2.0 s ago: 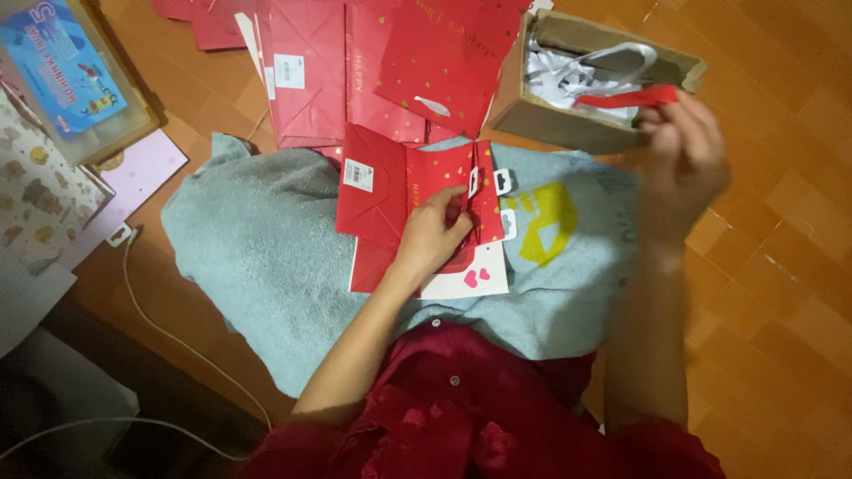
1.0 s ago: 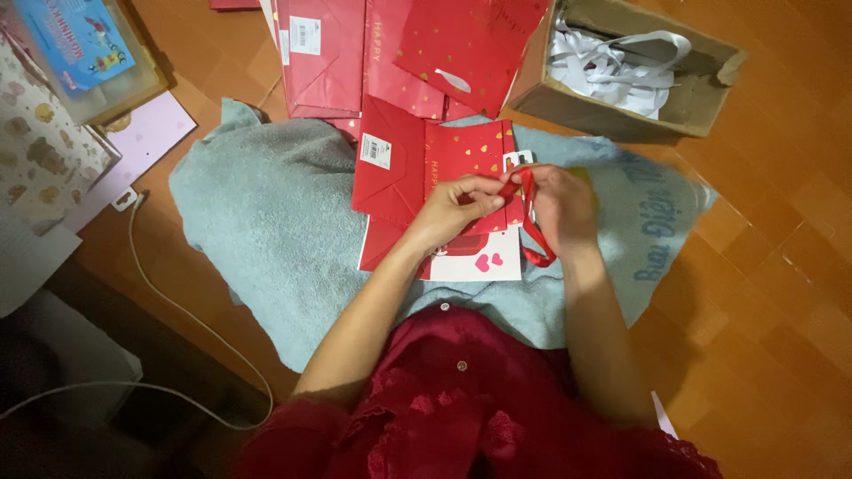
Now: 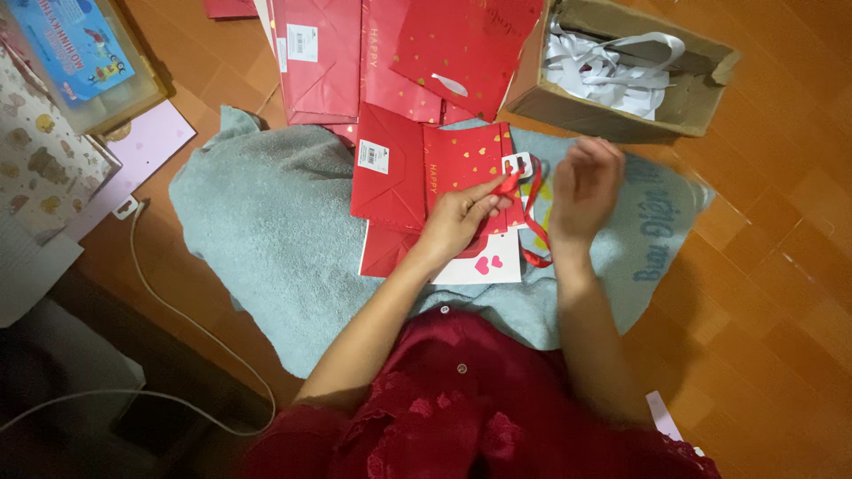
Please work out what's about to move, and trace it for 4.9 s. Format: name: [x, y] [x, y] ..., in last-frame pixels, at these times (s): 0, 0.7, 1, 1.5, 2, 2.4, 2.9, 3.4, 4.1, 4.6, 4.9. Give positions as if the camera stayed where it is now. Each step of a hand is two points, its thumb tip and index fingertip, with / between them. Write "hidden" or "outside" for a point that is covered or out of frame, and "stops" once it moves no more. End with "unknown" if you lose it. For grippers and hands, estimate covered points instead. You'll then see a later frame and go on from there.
red gift bag with gold hearts: [431, 173] [428, 173] [431, 170] [430, 172] [429, 172] [429, 173] [429, 172] [432, 173] [463, 173] [384, 223] [390, 219]
red ribbon: [532, 220] [531, 253] [532, 257] [531, 258] [531, 258] [531, 257] [532, 257] [534, 257] [526, 276] [469, 241] [441, 214]
left hand: [495, 198]/[504, 174] [496, 194]/[488, 162] [502, 208]/[482, 167] [477, 198]/[484, 180] [479, 199]/[484, 183] [478, 199]/[483, 196] [477, 190]/[477, 192] [463, 172]/[466, 170] [514, 251]/[511, 227] [466, 243]/[463, 233] [443, 218]/[442, 224]
right hand: [560, 164]/[570, 153] [501, 189]/[503, 183] [519, 176]/[524, 175] [498, 193]/[502, 189] [494, 198]/[499, 194] [496, 199]/[499, 195] [499, 184]/[502, 184] [495, 188]/[506, 188] [529, 248]/[525, 227] [484, 241]/[473, 228] [485, 233]/[474, 222]

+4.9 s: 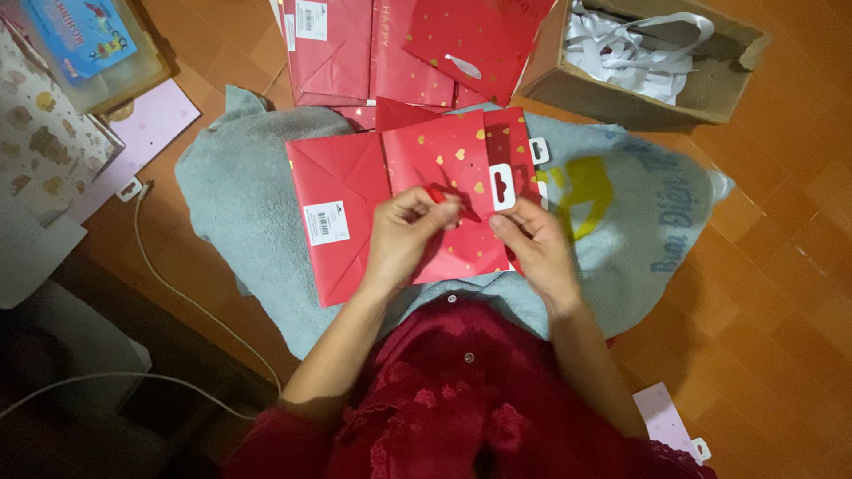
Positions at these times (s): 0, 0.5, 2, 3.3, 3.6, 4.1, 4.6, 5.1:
red ribbon: [450, 201] [448, 206] [458, 225] [462, 195] [454, 192] [451, 188] [417, 179] [380, 187]
left hand: [452, 206]/[451, 212] [473, 217]/[473, 211] [465, 206]/[464, 207] [466, 210]/[465, 194] [440, 198]/[438, 173] [446, 197]/[438, 168] [396, 172]/[388, 141] [271, 130]/[279, 89]

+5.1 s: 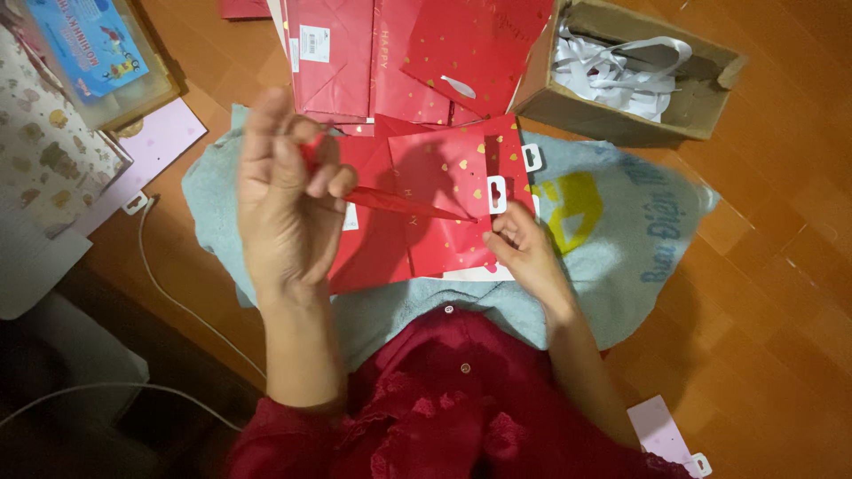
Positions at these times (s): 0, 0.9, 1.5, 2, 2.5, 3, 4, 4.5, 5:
red gift bag with gold hearts: [403, 208] [412, 208] [413, 210] [417, 213] stops
red ribbon: [379, 200] [448, 263] [471, 277] [461, 276] [454, 266] [453, 253] [443, 253] [449, 253] [456, 250]
left hand: [276, 145]/[285, 107] [451, 186]/[449, 172] [463, 190]/[460, 175] [470, 196]/[464, 187] [476, 200]/[469, 182] [470, 197]/[468, 178] [470, 189]/[460, 184] [469, 193]/[465, 196] [465, 184]/[469, 185]
right hand: [485, 236]/[485, 216] [500, 249]/[506, 219] [491, 203]/[491, 175] [501, 206]/[488, 187] [491, 206]/[484, 197] [531, 185]/[525, 187] [475, 207]/[472, 196] [513, 190]/[514, 177] [490, 194]/[489, 186]

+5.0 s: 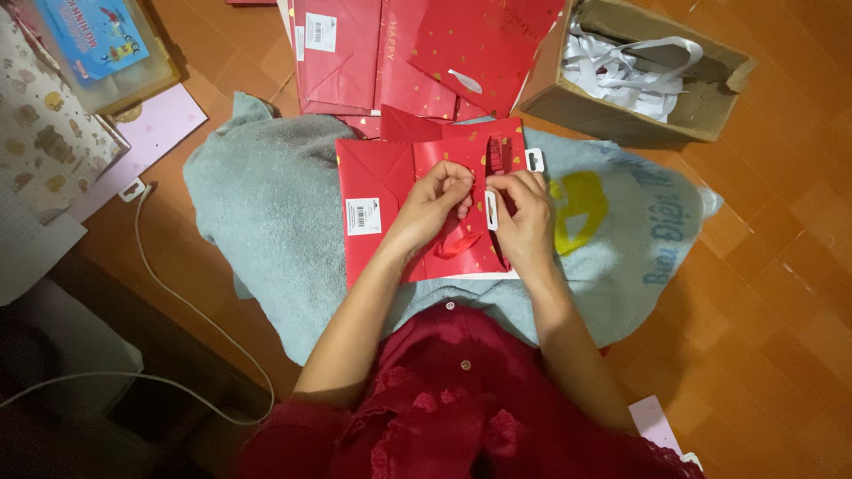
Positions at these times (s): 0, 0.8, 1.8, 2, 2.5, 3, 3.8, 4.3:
red ribbon: [457, 246] [455, 225] [468, 197] [466, 194] [468, 197] [479, 199] [484, 199] hidden
left hand: [468, 181]/[471, 181] [448, 171]/[459, 167] [443, 171]/[453, 156] [451, 175]/[462, 160] [459, 178]/[468, 165] [472, 186]/[480, 175] [507, 227]/[485, 160] [504, 244]/[529, 214]
right hand: [492, 191]/[492, 183] [492, 188]/[493, 171] [493, 192]/[495, 183] [501, 184]/[509, 177] [499, 188]/[506, 174] [498, 187]/[500, 172] [517, 185]/[511, 179] [499, 217]/[488, 209]

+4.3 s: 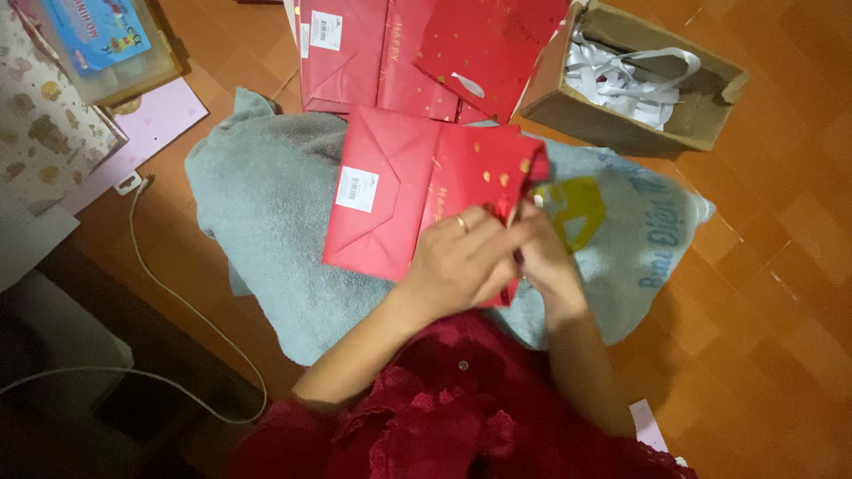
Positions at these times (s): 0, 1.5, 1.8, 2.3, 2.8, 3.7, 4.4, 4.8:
red gift bag with gold hearts: [429, 202] [441, 223] [460, 181] [455, 165] stops
white ribbon: hidden hidden hidden hidden [635, 72] hidden [587, 304] [585, 303]
left hand: [502, 246]/[529, 216] [542, 245]/[521, 205] [514, 238]/[527, 202] [520, 231]/[497, 193] [512, 230]/[498, 197] [479, 230]/[480, 219] [472, 221]/[482, 214] [479, 224]/[483, 220]
right hand: [497, 220]/[485, 212] [520, 261]/[527, 227] [541, 239]/[540, 218] [617, 63]/[614, 46] [668, 77]/[668, 68] unknown

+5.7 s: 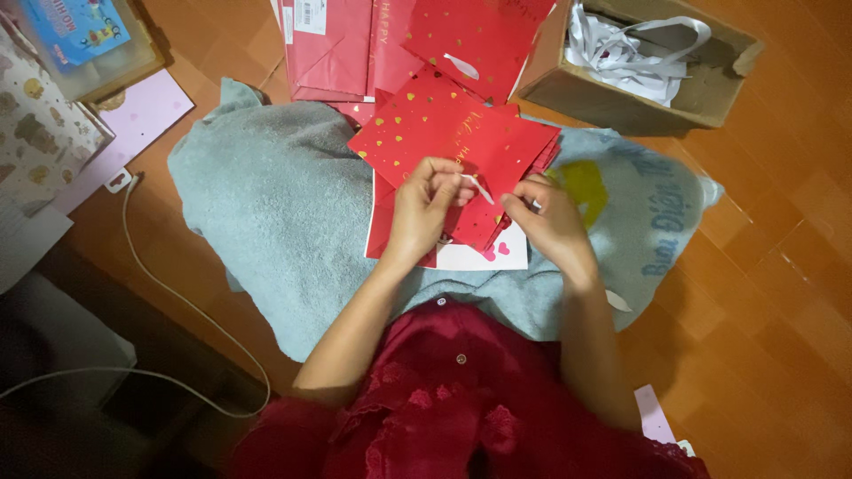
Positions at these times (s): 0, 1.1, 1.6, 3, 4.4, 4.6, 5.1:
white ribbon: [481, 189] [491, 176] [465, 159] [430, 168] [471, 200] stops
left hand: [455, 176]/[460, 170] [482, 196]/[486, 190] [464, 178]/[467, 170] [429, 166]/[428, 163] [491, 167]/[490, 165] [488, 170]/[486, 172] [486, 176]/[486, 185]
right hand: [504, 200]/[512, 209] [504, 202]/[509, 210] [506, 202]/[502, 204] [506, 201]/[499, 201] [506, 205]/[513, 161] [503, 205]/[511, 162] [501, 207]/[512, 155]

